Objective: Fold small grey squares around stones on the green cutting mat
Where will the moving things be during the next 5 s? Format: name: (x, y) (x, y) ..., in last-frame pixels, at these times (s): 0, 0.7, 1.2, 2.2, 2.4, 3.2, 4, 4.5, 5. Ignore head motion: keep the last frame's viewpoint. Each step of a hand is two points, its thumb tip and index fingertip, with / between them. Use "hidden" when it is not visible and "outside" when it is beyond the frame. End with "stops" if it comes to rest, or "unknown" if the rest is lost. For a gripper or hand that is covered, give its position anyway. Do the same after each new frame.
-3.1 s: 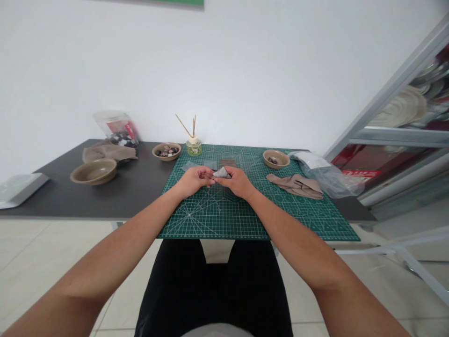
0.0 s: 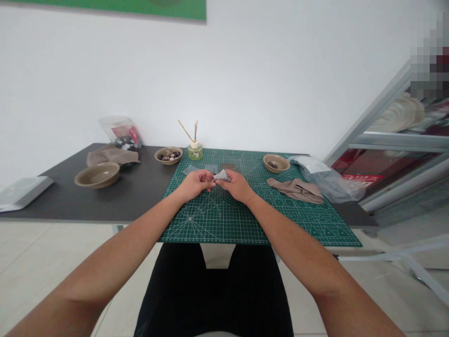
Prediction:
right hand: (215, 181)/(217, 180) (216, 182)/(216, 181) (216, 181)/(216, 181) (215, 182)/(217, 181) (214, 182)/(216, 181) (214, 183)/(216, 182) (222, 175)/(222, 176) (220, 178)/(213, 175) (217, 181)/(209, 171)

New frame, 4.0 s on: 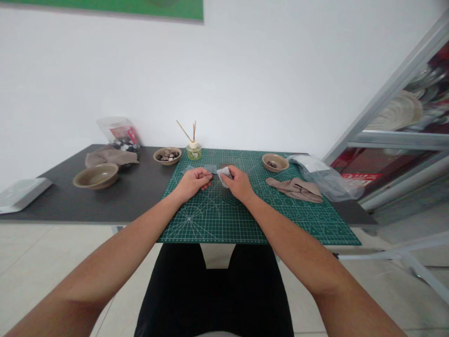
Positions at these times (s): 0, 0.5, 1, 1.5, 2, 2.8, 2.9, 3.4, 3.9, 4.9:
right hand: (221, 175)/(222, 176) (219, 178)/(213, 175) (216, 181)/(208, 171) stops

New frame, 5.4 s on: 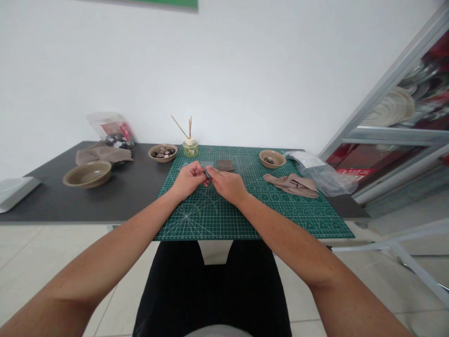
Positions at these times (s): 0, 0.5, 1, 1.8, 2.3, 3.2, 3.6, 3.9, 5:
right hand: (214, 178)/(205, 168) (215, 178)/(207, 167) (215, 177)/(208, 167) (214, 177)/(209, 167) (213, 178)/(208, 168) (213, 178)/(206, 168) (214, 178)/(207, 168) (219, 171)/(215, 166) (213, 174)/(214, 174)

